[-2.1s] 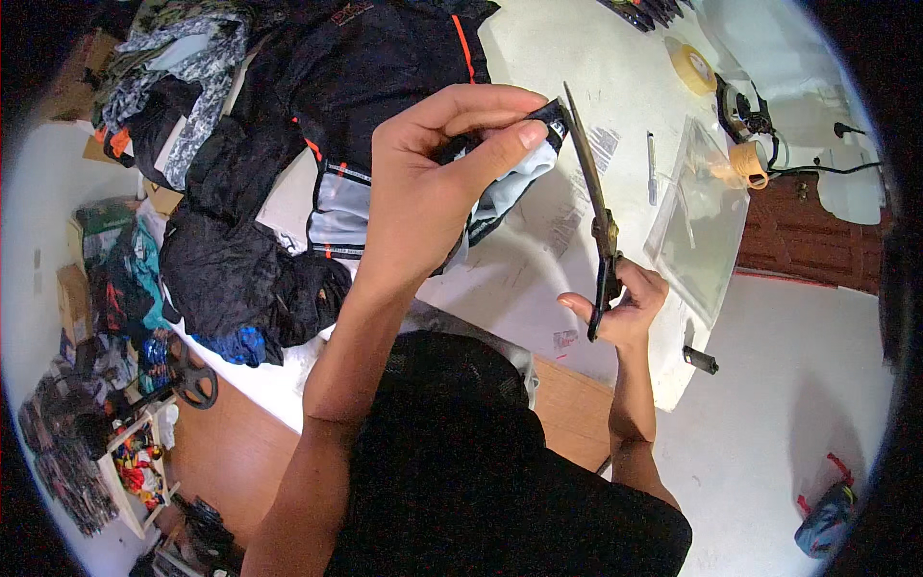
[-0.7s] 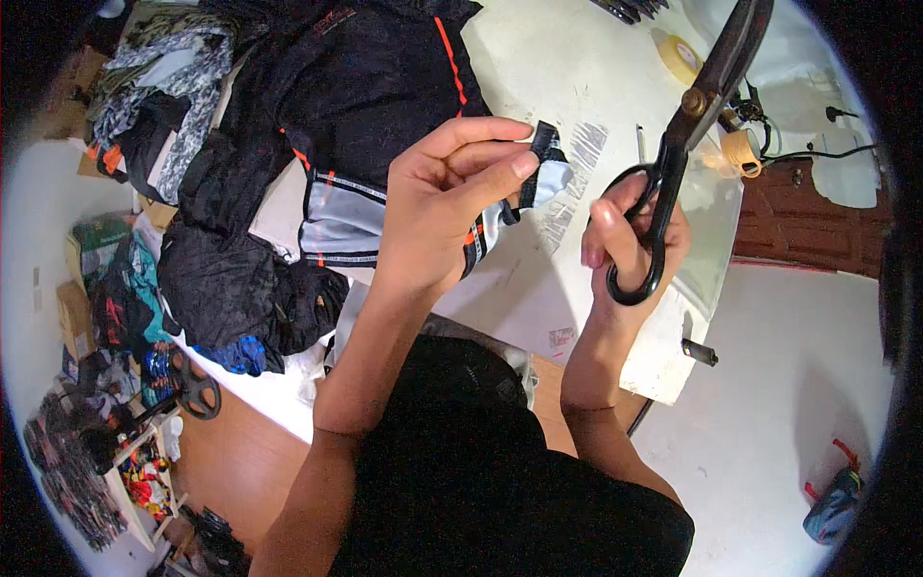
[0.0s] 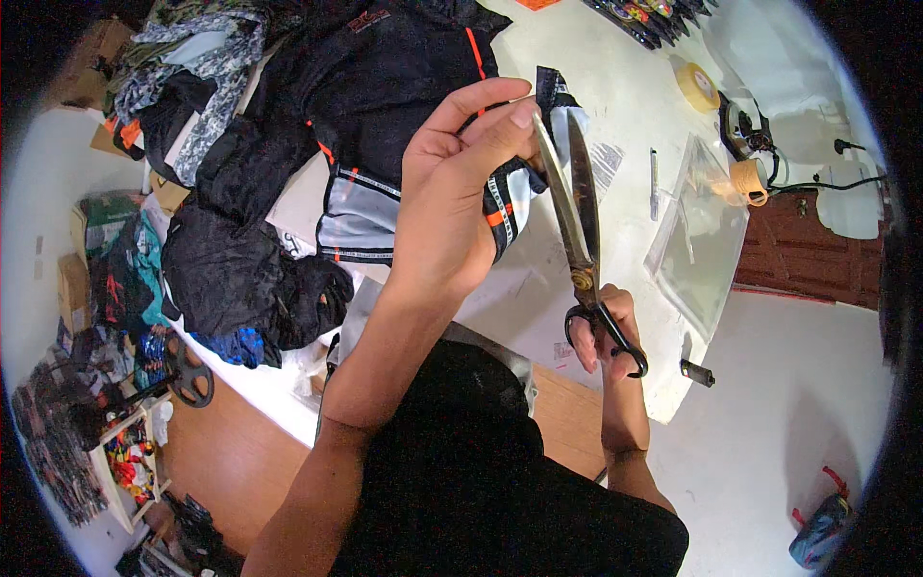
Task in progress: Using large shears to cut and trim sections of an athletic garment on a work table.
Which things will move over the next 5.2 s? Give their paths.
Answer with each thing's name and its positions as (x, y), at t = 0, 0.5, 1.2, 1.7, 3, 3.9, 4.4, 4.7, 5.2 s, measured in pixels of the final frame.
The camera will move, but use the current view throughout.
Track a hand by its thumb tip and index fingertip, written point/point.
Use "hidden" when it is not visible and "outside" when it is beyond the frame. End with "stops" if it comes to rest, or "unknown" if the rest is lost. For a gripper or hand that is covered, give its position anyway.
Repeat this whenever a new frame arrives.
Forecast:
large black-handled shears: (583, 277) (586, 275) (581, 278) (587, 273) (831, 199) (720, 301) (709, 291) (708, 288) (710, 283)
black athletic shirt with orange stripes: (392, 87) (381, 90) (389, 84) (389, 86) (433, 88) (422, 116) (413, 117) (408, 115) (409, 132)
left hand: (523, 110)/(523, 90) (529, 116)/(524, 90) (517, 116)/(508, 95) (527, 121)/(516, 99) (554, 229)/(553, 205) (568, 275)/(536, 249) (531, 267)/(496, 200) (499, 244)/(467, 183) (541, 310)/(542, 280)
right hand: (624, 375)/(592, 348) (605, 370)/(602, 340) (604, 378)/(585, 338) (600, 362)/(593, 332) (609, 230)/(653, 235) (576, 305)/(622, 306) (573, 303)/(620, 302) (583, 309)/(629, 306) (631, 278)/(657, 291)

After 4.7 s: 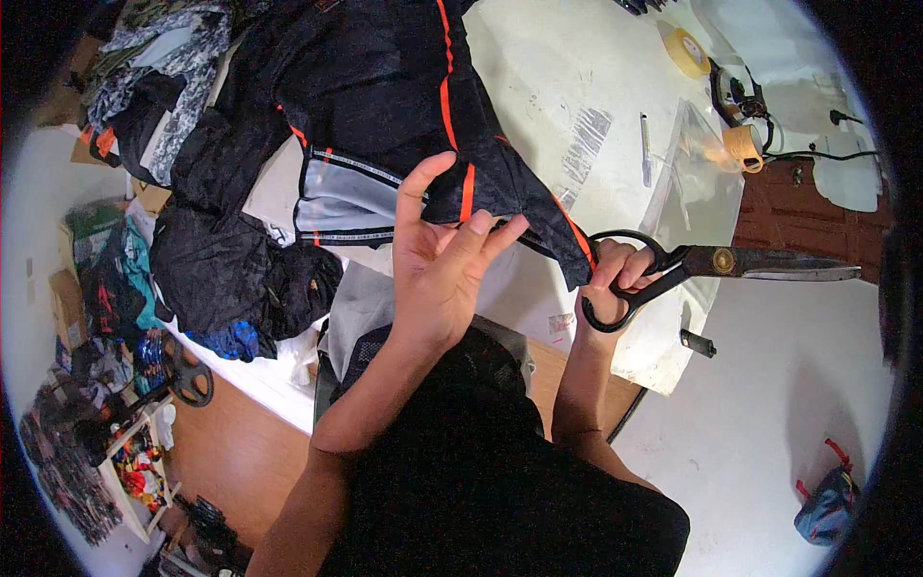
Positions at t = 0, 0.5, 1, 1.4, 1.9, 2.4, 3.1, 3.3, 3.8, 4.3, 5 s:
large black-handled shears: (723, 261) (739, 242) (717, 211) (630, 240) (629, 290) stops
black athletic shirt with orange stripes: (378, 87) (385, 107) (398, 100) (423, 100) (414, 110) (441, 83) (485, 7) (455, 63) (480, 54) (459, 67) (513, 74)
left hand: (484, 217)/(446, 154) (534, 285)/(534, 253) (376, 210)/(350, 175) (378, 203)/(375, 178) (330, 195)/(321, 196) (330, 57)/(331, 71) outside (300, 55)/(315, 47) (310, 92)/(316, 87) (127, 221)/(129, 194) (387, 193)/(399, 184)
right hand: (579, 282)/(627, 277) (628, 248)/(656, 261) (672, 197)/(674, 210) (596, 282)/(597, 291) (606, 342)/(617, 337) (538, 42)/(540, 36) outside outside (543, 172)/(543, 159) (588, 170)/(589, 152) (548, 155)/(552, 149)

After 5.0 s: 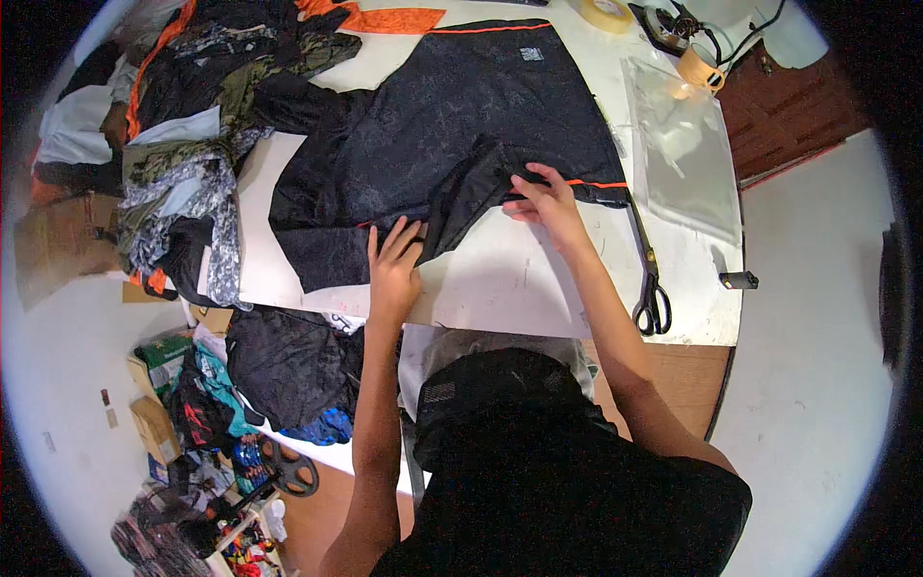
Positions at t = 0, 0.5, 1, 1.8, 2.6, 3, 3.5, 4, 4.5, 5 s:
large black-handled shears: (649, 260) (649, 260) (649, 260) (649, 260) (649, 260) (649, 260) (648, 258) (647, 257) (659, 303) (592, 345)
black athletic shirt with orange stripes: (461, 123) (445, 120) (436, 152) (430, 112) (416, 133) (407, 133) (430, 115) (486, 115) (467, 126) (410, 134)
left hand: (409, 261)/(416, 249) (475, 253)/(460, 234) (466, 232)/(466, 242) (373, 134)/(383, 121) (401, 176)/(397, 139) (413, 176)/(419, 146) (453, 179)/(430, 145) (528, 210)/(509, 168) (529, 230)/(493, 162) (494, 228)/(444, 138)
right hand: (520, 176)/(527, 167) (488, 207)/(486, 197) (494, 229)/(503, 213) (458, 132)/(450, 125) (494, 212)/(477, 185) (492, 205)/(484, 185) (571, 220)/(571, 203) (651, 315)/(664, 290) (645, 352)/(650, 349) (620, 427)/(602, 386)

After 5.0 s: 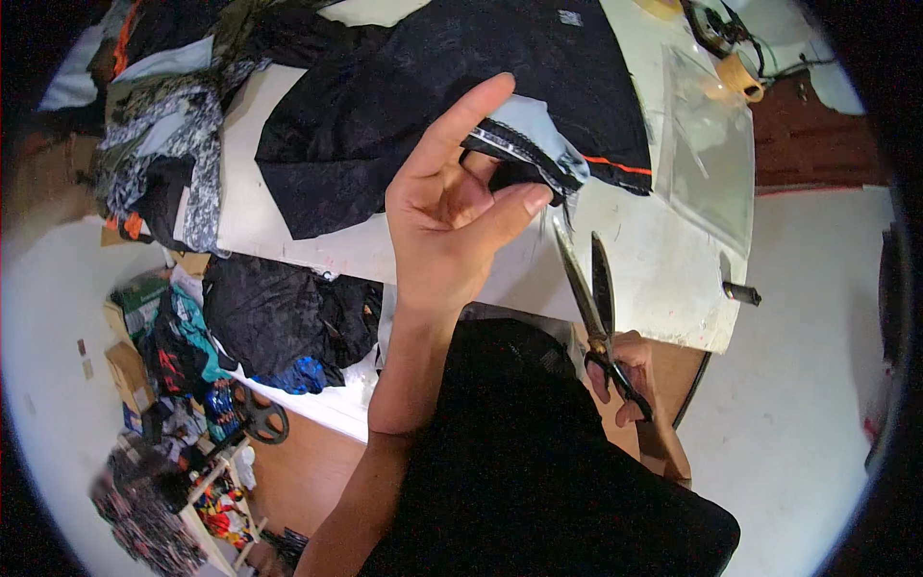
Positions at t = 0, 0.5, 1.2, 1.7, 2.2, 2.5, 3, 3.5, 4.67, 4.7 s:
large black-handled shears: (600, 338) (609, 328) (623, 323) (679, 164) (665, 160) (668, 204) (662, 294) (659, 292) (678, 308) (682, 306)
black athletic shirt with orange stripes: (454, 69) (424, 81) (423, 88) (444, 90) (428, 94) (421, 95) (410, 102) (414, 104) (432, 106) (431, 106)
left hand: (538, 201)/(496, 82) (528, 203)/(481, 84) (529, 218)/(492, 100) (540, 216)/(503, 114) (534, 193)/(493, 105) (537, 203)/(496, 104) (532, 213)/(480, 96) (532, 226)/(489, 106) (525, 231)/(488, 118) (525, 232)/(486, 117)
right hand: (619, 431)/(603, 382) (639, 410)/(614, 370) (617, 402)/(630, 371) (575, 300)/(613, 274) (632, 276)/(626, 272) (654, 325)/(638, 302) (698, 384)/(678, 340) (704, 384)/(681, 339) (708, 390)/(692, 359) (717, 394)/(695, 360)

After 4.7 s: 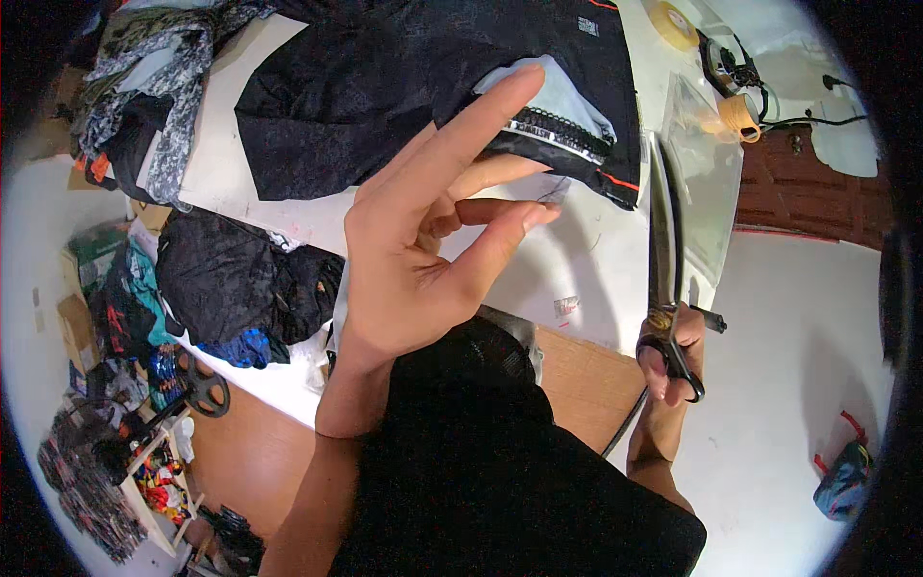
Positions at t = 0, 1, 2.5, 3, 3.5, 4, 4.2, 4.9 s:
large black-handled shears: (659, 319) (588, 289) (589, 292) (602, 307) (616, 297) (733, 85) (713, 78) (737, 97)
black athletic shirt with orange stripes: (450, 61) (451, 26) hidden hidden (420, 36) (460, 40) (463, 39) (446, 35)
left hand: (521, 214)/(508, 84) (461, 151)/(385, 20) unknown
right hand: (687, 409)/(663, 374) (622, 399)/(606, 348) (654, 384)/(614, 337) (676, 384)/(616, 346) (651, 389)/(618, 343) (555, 214)/(627, 206) (557, 210)/(622, 206) (620, 237)/(656, 237)

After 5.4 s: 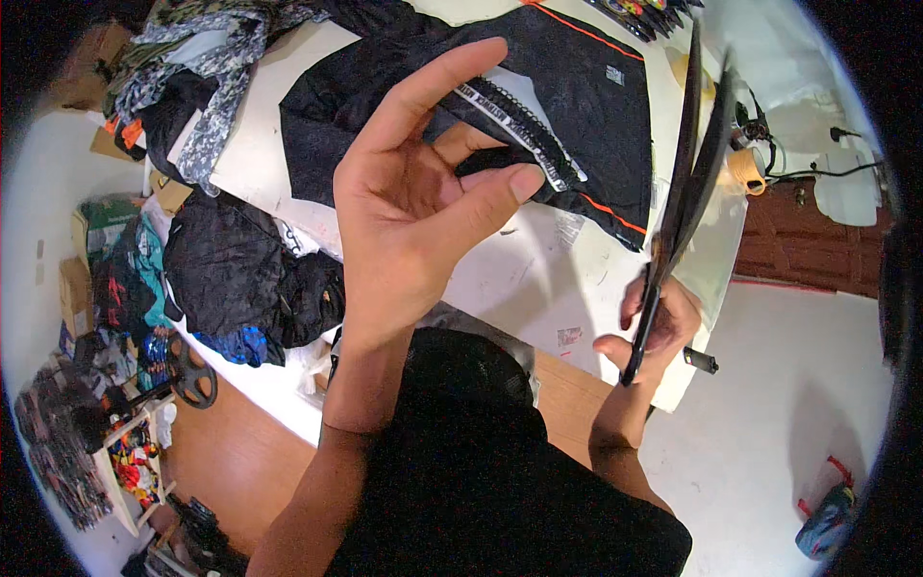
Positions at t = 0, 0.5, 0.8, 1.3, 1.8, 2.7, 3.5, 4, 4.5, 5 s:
large black-handled shears: (659, 260) (656, 269) (656, 266) (657, 266) (694, 270) (728, 154) (751, 177) (766, 170) (777, 191) (749, 178)
black athletic shirt with orange stripes: (512, 87) (481, 87) (478, 91) (475, 90) (483, 88) (529, 79) (526, 90) (533, 85) (531, 90) (524, 90)
left hand: (531, 184)/(476, 44) (547, 184)/(501, 31) (555, 194)/(514, 33) (555, 194)/(509, 29) (552, 193)/(498, 32) (544, 233)/(527, 119) (566, 230)/(544, 125) (559, 218)/(531, 112) (554, 211)/(522, 112) (562, 216)/(538, 125)
right hand: (596, 341)/(639, 305) (603, 338)/(658, 303) (603, 334)/(658, 301) (604, 331)/(659, 301) (612, 322)/(661, 319) (610, 254)/(645, 276) (607, 222)/(640, 250) (600, 230)/(652, 252) (642, 217)/(672, 251) (582, 234)/(637, 252)

